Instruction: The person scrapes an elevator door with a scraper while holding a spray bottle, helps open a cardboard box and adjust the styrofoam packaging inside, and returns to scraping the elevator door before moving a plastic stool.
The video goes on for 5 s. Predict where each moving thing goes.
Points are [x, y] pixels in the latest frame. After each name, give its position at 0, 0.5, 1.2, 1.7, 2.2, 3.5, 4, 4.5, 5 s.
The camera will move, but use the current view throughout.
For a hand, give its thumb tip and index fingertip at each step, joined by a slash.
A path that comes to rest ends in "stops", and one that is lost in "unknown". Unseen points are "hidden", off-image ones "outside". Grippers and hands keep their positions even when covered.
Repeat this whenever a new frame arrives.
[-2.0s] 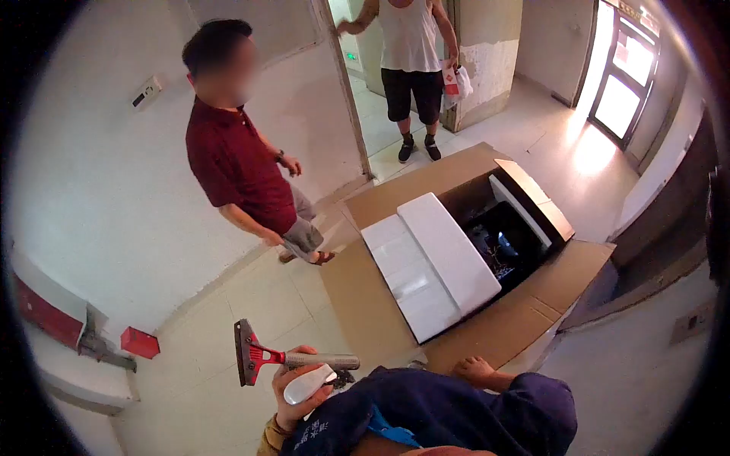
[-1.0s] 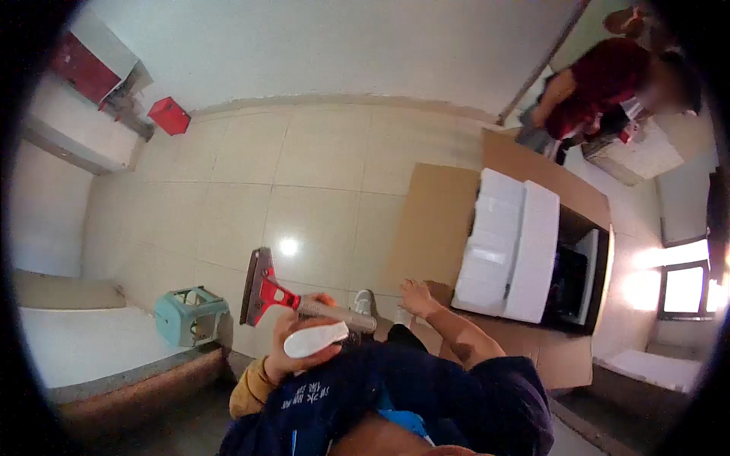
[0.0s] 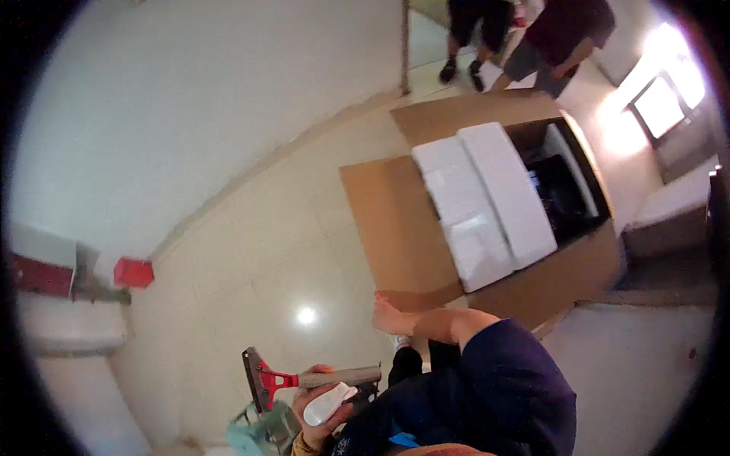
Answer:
red scraper with grey handle: [299, 381] [301, 406] [250, 399] [202, 231] [234, 67] outside outside outside outside
spray bottle with white head: [330, 404] [333, 435] [281, 426] [226, 270] [234, 90] outside outside outside outside
large cardboard box with styrofoam packing: [508, 205] [539, 226] [521, 232] [516, 181] [493, 138] [505, 93] [526, 238] stops
left hand: [353, 405]/[339, 382] [363, 439]/[352, 418] [306, 431]/[292, 408] [252, 285]/[243, 249] [248, 99]/[254, 77] outside outside outside outside
right hand: [387, 321]/[388, 318] [494, 284]/[504, 265] [450, 311]/[449, 305] [454, 295]/[457, 295] [443, 210]/[446, 215] [425, 107]/[429, 115] outside unknown

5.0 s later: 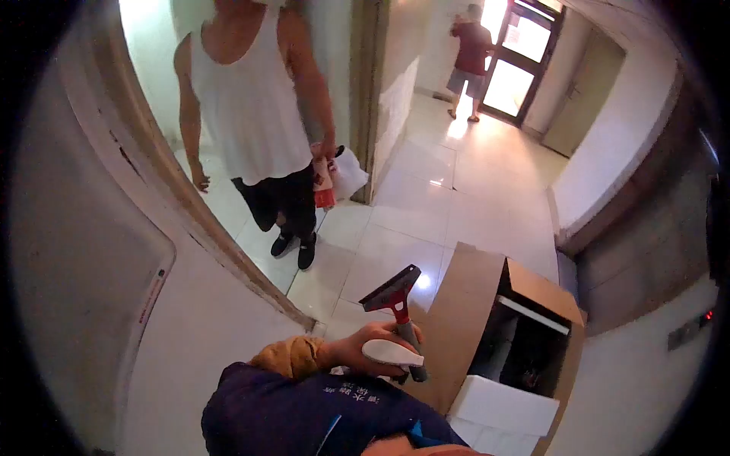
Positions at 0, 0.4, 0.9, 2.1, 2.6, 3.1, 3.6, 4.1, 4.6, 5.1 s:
red scraper with grey handle: [403, 321] [572, 454] hidden outside outside [591, 445] [559, 428] [551, 419] outside outside
spray bottle with white head: [391, 353] outside hidden outside outside outside [551, 449] [547, 437] outside outside
large cardboard box with styrofoam packing: [510, 370] [510, 370] [510, 370] [510, 370] [510, 370] [510, 370] [556, 388] [550, 382] [516, 388] [554, 384]
left hand: [397, 375]/[416, 357] outside/[575, 452] unknown

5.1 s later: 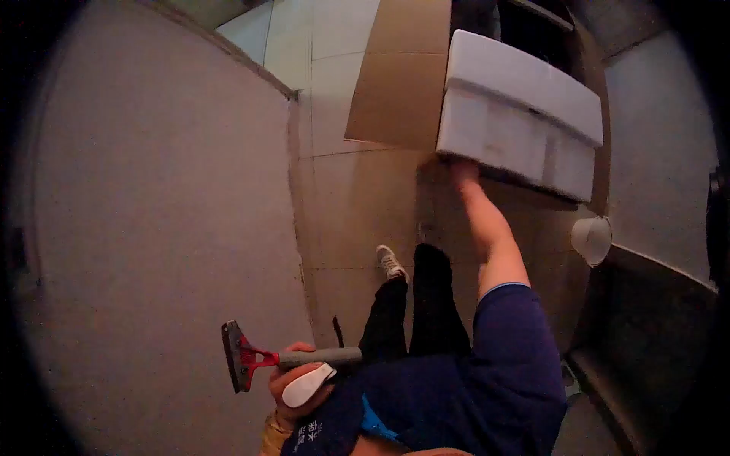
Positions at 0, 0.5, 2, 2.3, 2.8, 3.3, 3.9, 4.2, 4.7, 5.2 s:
red scraper with grey handle: [279, 359] [321, 415] [595, 438] [622, 427] [649, 414] hidden hidden hidden hidden hidden
spray bottle with white head: [308, 385] [342, 432] outside [610, 443] [639, 415] [668, 389] hidden hidden hidden hidden
large cardboard box with styrofoam packing: [508, 74] [513, 176] [615, 455] [615, 455] [615, 455] [615, 455] hidden hidden hidden hidden
left hand: [333, 384]/[323, 366] [361, 429]/[355, 419] outside/[586, 453] [602, 449]/[611, 443] [632, 422]/[638, 418] [662, 395]/[669, 389] unknown
right hand: [455, 159]/[456, 155] [415, 258]/[417, 250] [581, 442]/[581, 432] [602, 439]/[611, 427] [636, 423]/[642, 424] unknown

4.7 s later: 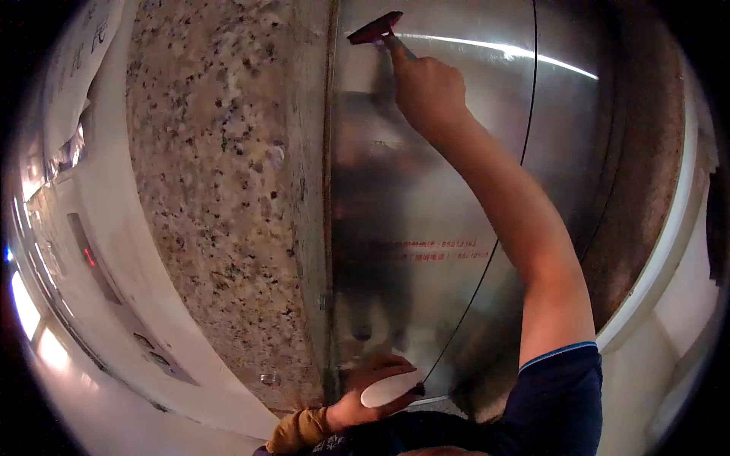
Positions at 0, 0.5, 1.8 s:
red scraper with grey handle: [390, 41] [374, 5] [377, 0]
spray bottle with white head: [391, 389] [375, 374] [394, 380]
left hand: [412, 401]/[418, 373] [400, 383]/[395, 358] [409, 397]/[418, 370]
right hand: [404, 75]/[405, 64] [375, 38]/[377, 38] [385, 23]/[384, 20]

